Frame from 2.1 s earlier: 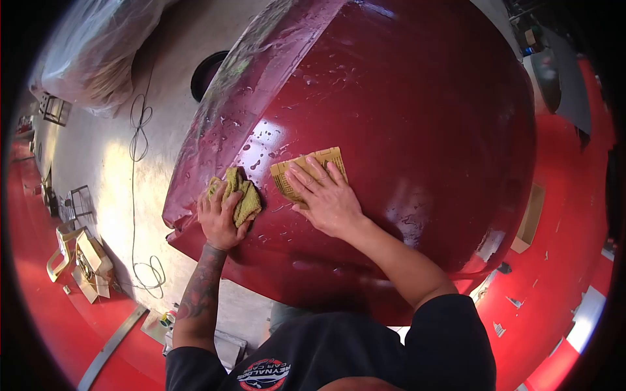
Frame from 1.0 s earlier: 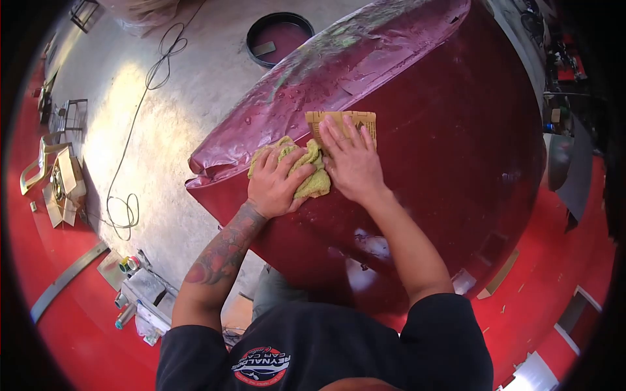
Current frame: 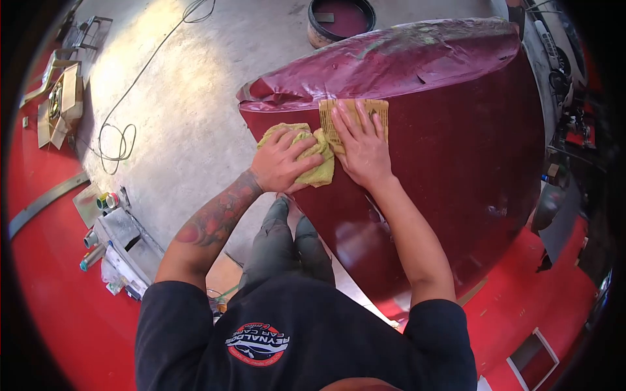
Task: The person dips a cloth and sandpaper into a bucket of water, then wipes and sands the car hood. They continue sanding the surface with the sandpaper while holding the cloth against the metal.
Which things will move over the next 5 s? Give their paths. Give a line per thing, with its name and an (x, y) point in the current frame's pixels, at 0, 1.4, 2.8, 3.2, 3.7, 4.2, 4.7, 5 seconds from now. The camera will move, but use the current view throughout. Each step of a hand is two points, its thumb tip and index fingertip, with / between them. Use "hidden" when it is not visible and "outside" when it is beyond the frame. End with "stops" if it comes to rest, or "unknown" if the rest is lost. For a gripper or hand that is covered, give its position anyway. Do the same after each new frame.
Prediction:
sandpaper sheet, tan with dark gray face: (354, 123) (446, 106) (395, 210) (390, 195) (402, 116) (405, 123) (393, 137) (442, 121)
left hand: (308, 184)/(320, 161) (313, 177)/(319, 151) stops
right hand: (338, 150)/(335, 110) (420, 96)/(445, 88) (371, 229)/(382, 195) (378, 220)/(377, 188) (381, 132)/(391, 100) (378, 133)/(398, 106) (365, 151)/(386, 120) (415, 111)/(441, 100)

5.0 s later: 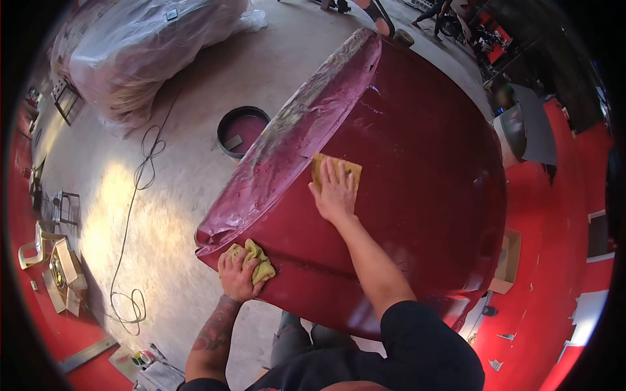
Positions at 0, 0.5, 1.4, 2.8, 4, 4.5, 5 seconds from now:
yellow-green cloth: (250, 262) (252, 260) (255, 253) stops
sandpaper sheet, tan with dark gray face: (336, 175) (313, 210) (410, 270) (375, 168) (345, 145) (349, 133) (364, 138)
left hand: (266, 277)/(257, 259) (266, 274)/(257, 256) (267, 267)/(260, 249) (264, 267)/(257, 248) (270, 265)/(256, 248) stops
right hand: (311, 185)/(325, 160) (293, 232)/(302, 199) (386, 278)/(405, 259) (350, 173)/(369, 155) (328, 160)/(334, 133) (330, 145)/(339, 124) (344, 146)/(356, 128)

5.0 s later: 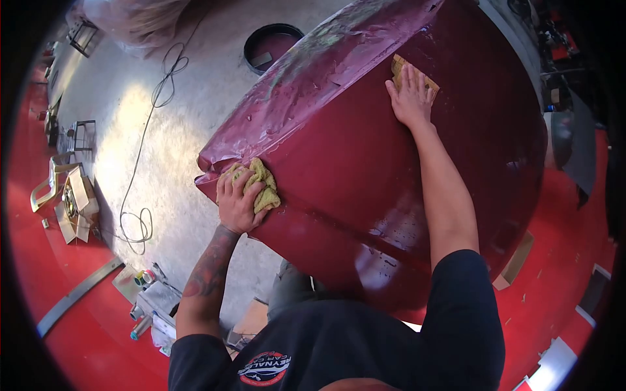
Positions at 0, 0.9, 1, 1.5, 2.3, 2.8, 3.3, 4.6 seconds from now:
sandpaper sheet, tan with dark gray face: (414, 79) (350, 195) (391, 142) (398, 193) (462, 188) (469, 183) (458, 166) (415, 227)
right hand: (387, 83)/(406, 66) (335, 221)/(340, 187) (370, 160)/(382, 129) (375, 214)/(387, 184) (440, 181)/(462, 175) (453, 174)/(472, 172) (431, 161)/(454, 153) (385, 225)/(415, 216)

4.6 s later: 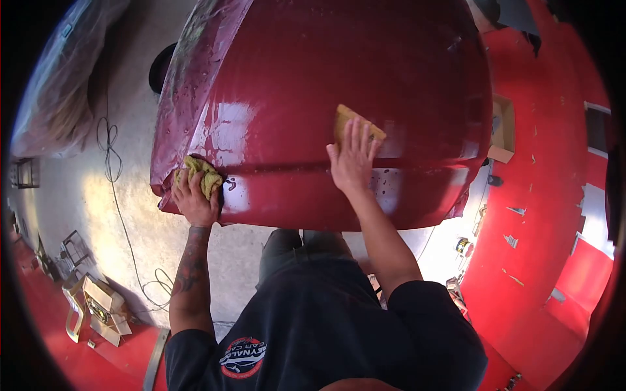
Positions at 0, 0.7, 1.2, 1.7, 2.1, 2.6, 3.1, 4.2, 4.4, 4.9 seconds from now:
sandpaper sheet, tan with dark gray face: (358, 130) (258, 170) (305, 118) (349, 79) (282, 46) (242, 62) (242, 56) (256, 22) outside outside
right hand: (328, 144)/(352, 120) (249, 197)/(245, 163) (280, 143)/(296, 109) (325, 93)/(346, 71) (267, 69)/(272, 41) (237, 85)/(232, 61) (235, 80)/(232, 52) (250, 43)/(246, 18) (251, 6)/outside (255, 7)/outside

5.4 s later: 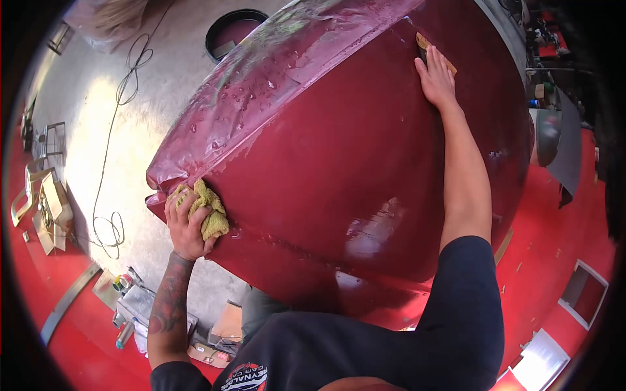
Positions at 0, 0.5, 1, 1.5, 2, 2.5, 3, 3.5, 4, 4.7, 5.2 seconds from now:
yellow-green cloth: (203, 208) (203, 208) (204, 208) (204, 207) (201, 209) (199, 210) (197, 210) (194, 210) (194, 210) (199, 208) (410, 172)
sandpaper sheet, tan with dark gray face: (435, 56) (433, 95) (355, 146) (344, 160) (300, 179) (299, 139) (274, 146) (240, 171) (241, 178) (349, 197) (324, 149)
left hand: (222, 230)/(206, 206) (222, 229)/(207, 205) (221, 227)/(206, 202) (221, 228)/(206, 204) (221, 227)/(207, 205) (220, 228)/(208, 206) (218, 230)/(205, 206) (216, 229)/(199, 206) (216, 229)/(199, 206) (213, 218)/(198, 208) (405, 186)/(414, 160)
right hand: (412, 58)/(430, 44) (412, 107)/(430, 86) (332, 174)/(347, 132) (327, 187)/(340, 146) (282, 210)/(284, 167) (268, 167)/(283, 123) (248, 173)/(258, 133) (226, 198)/(224, 160) (228, 207)/(225, 167) (319, 213)/(344, 182) (310, 170)/(332, 135)

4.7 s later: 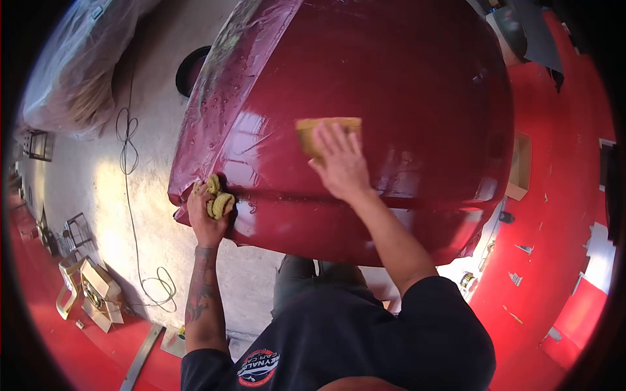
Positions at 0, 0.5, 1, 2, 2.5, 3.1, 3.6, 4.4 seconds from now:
yellow-green cloth: (214, 197) (356, 89) (243, 158) (241, 161) stops
sandpaper sheet, tan with dark gray face: (329, 138) (289, 109) (423, 44) outside outside outside outside (302, 24)
left hand: (229, 203)/(213, 196) (361, 102)/(351, 77) (262, 170)/(240, 150) stops
right hand: (310, 162)/(318, 128) (286, 129)/(290, 97) (403, 35)/(416, 30) (329, 1)/outside outside (309, 1)/outside (313, 3)/outside (305, 8)/outside

